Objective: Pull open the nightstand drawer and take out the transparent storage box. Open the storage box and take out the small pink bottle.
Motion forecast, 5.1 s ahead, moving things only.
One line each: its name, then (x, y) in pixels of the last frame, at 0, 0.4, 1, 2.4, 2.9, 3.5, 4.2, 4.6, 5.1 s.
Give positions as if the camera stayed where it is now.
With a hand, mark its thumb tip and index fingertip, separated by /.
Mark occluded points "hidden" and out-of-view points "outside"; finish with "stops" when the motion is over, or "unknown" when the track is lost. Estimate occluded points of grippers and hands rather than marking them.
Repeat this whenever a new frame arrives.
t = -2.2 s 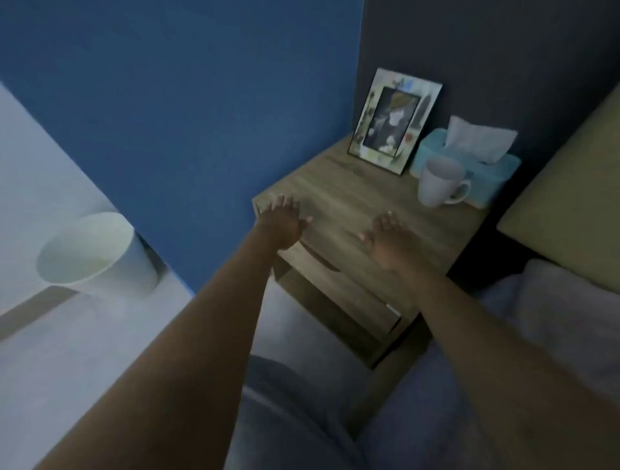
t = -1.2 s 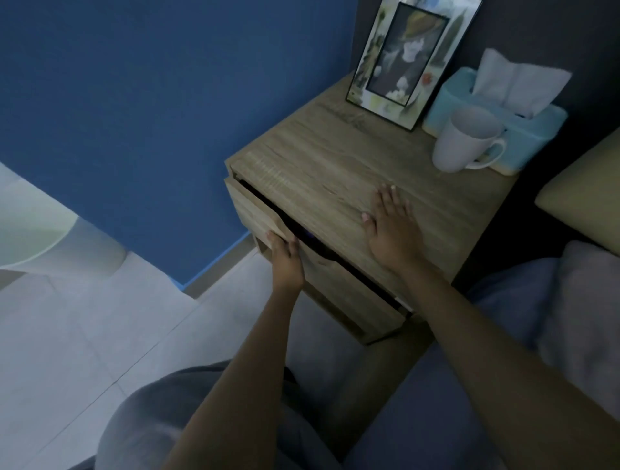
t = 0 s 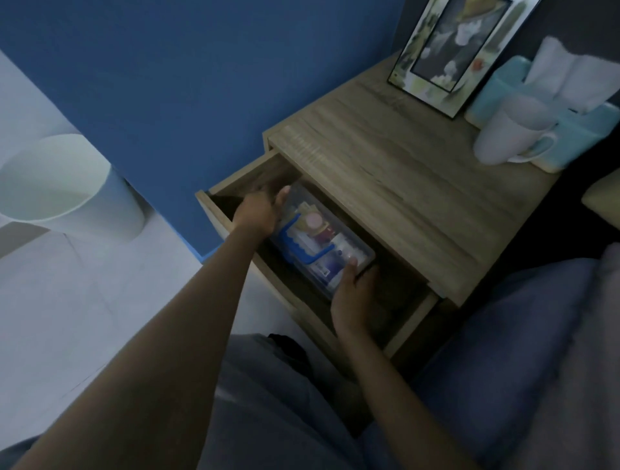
transparent storage box with blue handle: (318, 240) (315, 239) (306, 179) (389, 111) (388, 111) (391, 108) stops
small pink bottle cap: (314, 221) (314, 221) (314, 221) (314, 221) (314, 221) (314, 221) (314, 221) (314, 221) (350, 155)
left hand: (286, 188)/(274, 197) (292, 189)/(282, 208) (272, 95)/(242, 131) (393, 116)/(394, 159) (388, 117)/(397, 157) (346, 130)/(326, 133) (330, 107)/(318, 107) (324, 100)/(324, 107) (387, 82)/(354, 87)
right hand: (349, 259)/(370, 251) (348, 258)/(342, 260) (359, 201)/(345, 209) (448, 87)/(434, 102) (449, 87)/(436, 100) (464, 88)/(433, 110) (489, 6)/(465, 26) (498, 5)/(455, 40) (485, 96)/(450, 102)

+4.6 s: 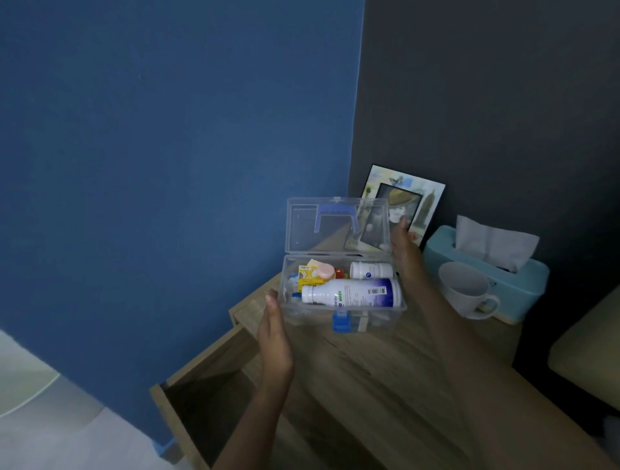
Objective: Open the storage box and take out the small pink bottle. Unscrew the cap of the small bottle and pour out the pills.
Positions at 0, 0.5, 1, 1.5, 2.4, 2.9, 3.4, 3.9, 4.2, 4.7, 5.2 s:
small pink bottle cap: (325, 270) (332, 265) (340, 258) (383, 389) (390, 395) (387, 395) (385, 392) (384, 392) (380, 389) (379, 392) (373, 388)
small clear pill bottle: hidden hidden (341, 264) (390, 396) (394, 402) (393, 401) (392, 400) (391, 401) (389, 400) (398, 393) (420, 398)
left hand: (271, 297)/(280, 289) (335, 261)/(309, 263) (347, 257)/(343, 259) (378, 374)/(386, 401) (395, 391)/(401, 391) (387, 385)/(389, 390) (387, 384)/(389, 392) (390, 390)/(389, 385) (381, 384)/(383, 378) (373, 382)/(380, 384) (381, 402)/(373, 370)
right hand: (403, 214)/(385, 224) (417, 275)/(391, 277) (412, 285)/(390, 279) (389, 393)/(383, 369) (405, 393)/(382, 387) (400, 393)/(377, 386) (398, 393)/(377, 385) (402, 390)/(383, 381) (397, 389)/(381, 381) (387, 394)/(387, 380) (409, 401)/(414, 383)

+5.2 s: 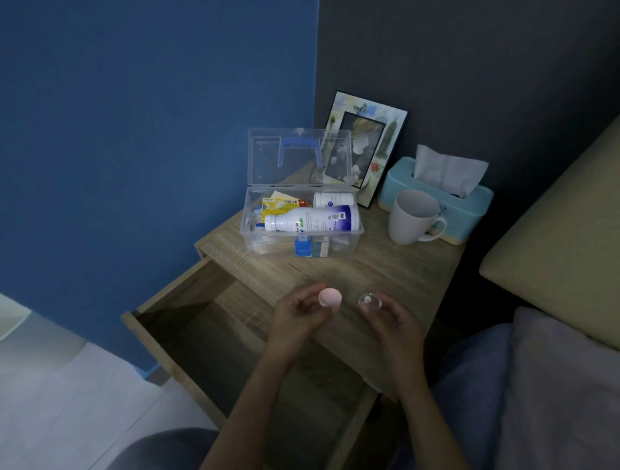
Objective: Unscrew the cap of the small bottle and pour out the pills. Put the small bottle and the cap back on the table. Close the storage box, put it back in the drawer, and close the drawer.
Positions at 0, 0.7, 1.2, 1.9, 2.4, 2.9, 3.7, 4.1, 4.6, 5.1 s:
small pink bottle cap: (329, 298) (340, 312) stops
small clear pill bottle: (369, 302) (364, 315) stops
white mug: (414, 217) (414, 217) (414, 217) (413, 233) (400, 268) (400, 273) stops
left hand: (336, 308)/(330, 283) (344, 315)/(339, 282) (346, 311)/(334, 273) (334, 312)/(327, 280) (321, 318)/(316, 282) (320, 320)/(316, 284) (252, 226)/(235, 216) (246, 225)/(229, 214) (248, 220)/(238, 209) (297, 236)/(309, 259)
right hand: (360, 306)/(366, 293) (357, 316)/(364, 291) (429, 244)/(436, 235) (438, 225)/(436, 237) (431, 260)/(423, 271) (430, 267)/(421, 279) (349, 129)/(350, 154) (372, 165)/(354, 173) (352, 206)/(342, 212) (352, 206)/(343, 211)

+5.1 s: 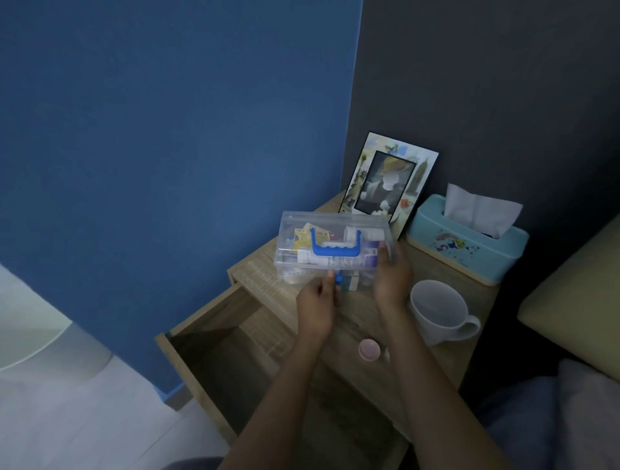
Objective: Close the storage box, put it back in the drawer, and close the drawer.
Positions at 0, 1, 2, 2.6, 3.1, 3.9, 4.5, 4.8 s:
wooden nightstand drawer: (276, 385) (276, 385) (276, 385) (276, 385) (276, 385) (276, 385) (272, 416) (278, 409)
transparent storage box with blue handle: (335, 249) (333, 248) (279, 302) (240, 375) (258, 365) (270, 370) stops
left hand: (329, 270)/(341, 293) (269, 224)/(259, 245) (226, 247)/(227, 255) (198, 310)/(204, 302) (231, 302)/(230, 316) (244, 317)/(248, 329) (175, 333)/(169, 334) (175, 332)/(175, 336)
right hand: (384, 243)/(374, 246) (392, 224)/(390, 230) (356, 295)/(336, 304) (313, 392)/(302, 386) (309, 391)/(308, 386) (308, 391)/(314, 389) (293, 315)/(316, 288) (306, 309)/(318, 285)

